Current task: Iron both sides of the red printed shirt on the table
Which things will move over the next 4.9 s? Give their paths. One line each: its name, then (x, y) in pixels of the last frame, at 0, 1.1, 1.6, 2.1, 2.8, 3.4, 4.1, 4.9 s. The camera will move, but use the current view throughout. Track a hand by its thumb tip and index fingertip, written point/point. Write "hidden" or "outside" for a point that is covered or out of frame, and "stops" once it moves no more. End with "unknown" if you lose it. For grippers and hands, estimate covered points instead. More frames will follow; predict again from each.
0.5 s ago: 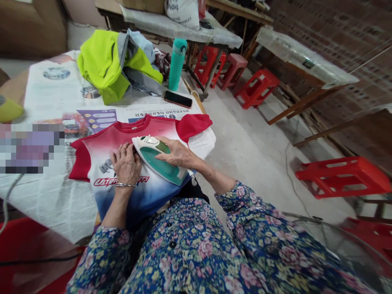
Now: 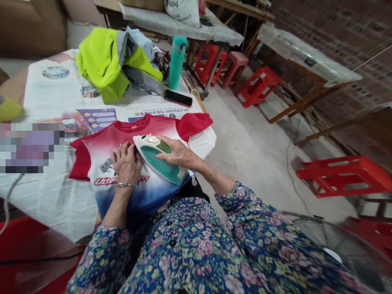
green and white iron: (160, 158) (164, 164) (174, 158) (165, 151) (171, 158) (169, 145) (168, 146) (157, 147)
left hand: (136, 154)/(137, 145) (137, 153)/(137, 146) (137, 154)/(139, 146) (137, 154)/(140, 148) (139, 154)/(142, 151) (138, 152)/(138, 149) (138, 152)/(137, 152) (141, 153)/(142, 151)
right hand: (154, 157)/(146, 140) (160, 163)/(151, 146) (172, 152)/(168, 139) (160, 149)/(153, 135) (168, 155)/(162, 140) (162, 141)/(160, 127) (162, 142)/(157, 129) (153, 143)/(144, 128)

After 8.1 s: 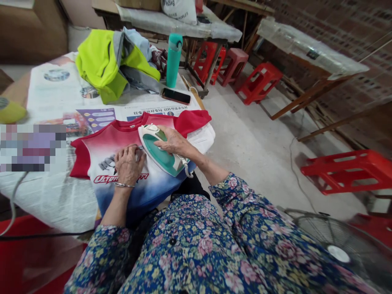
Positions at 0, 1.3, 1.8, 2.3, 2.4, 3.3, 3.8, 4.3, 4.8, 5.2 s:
green and white iron: (160, 149) (157, 151) (156, 154) (157, 154) (157, 154) (155, 154) (156, 156) (158, 161) stops
right hand: (152, 143)/(151, 132) (149, 149)/(142, 135) (150, 152)/(142, 138) (150, 152)/(144, 135) (150, 153)/(144, 135) (147, 152)/(142, 138) (149, 154)/(142, 137) (150, 159)/(143, 143) stops

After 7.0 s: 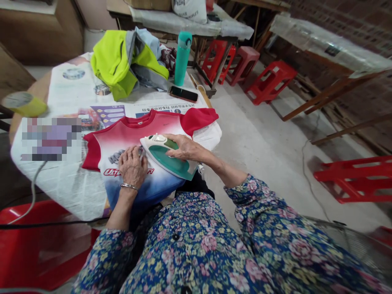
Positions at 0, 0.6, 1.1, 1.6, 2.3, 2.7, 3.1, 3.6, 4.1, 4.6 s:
green and white iron: (168, 155) (176, 148) (163, 143) (162, 145) (151, 139) (141, 135) (151, 140) (180, 142) (172, 150) (173, 164)
left hand: (142, 157)/(140, 147) (145, 153)/(142, 145) (145, 152)/(145, 146) (142, 162)/(145, 155) (140, 169)/(130, 158) (140, 169)/(131, 159) (141, 168)/(132, 158) (139, 167)/(130, 155) stops
right hand: (166, 154)/(155, 143) (169, 143)/(166, 131) (161, 143)/(155, 124) (157, 141)/(152, 128) (147, 139)/(135, 129) (137, 134)/(123, 128) (146, 136)/(138, 127) (174, 135)/(175, 125) (165, 146)/(161, 134) (166, 163)/(161, 147)

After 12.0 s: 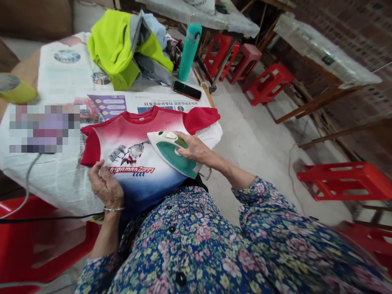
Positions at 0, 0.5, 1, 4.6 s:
green and white iron: (173, 152) (188, 163) (169, 161) (158, 145)
right hand: (177, 151)/(167, 135) (192, 161)/(184, 145) (163, 161)/(160, 141) (166, 151)/(161, 146)

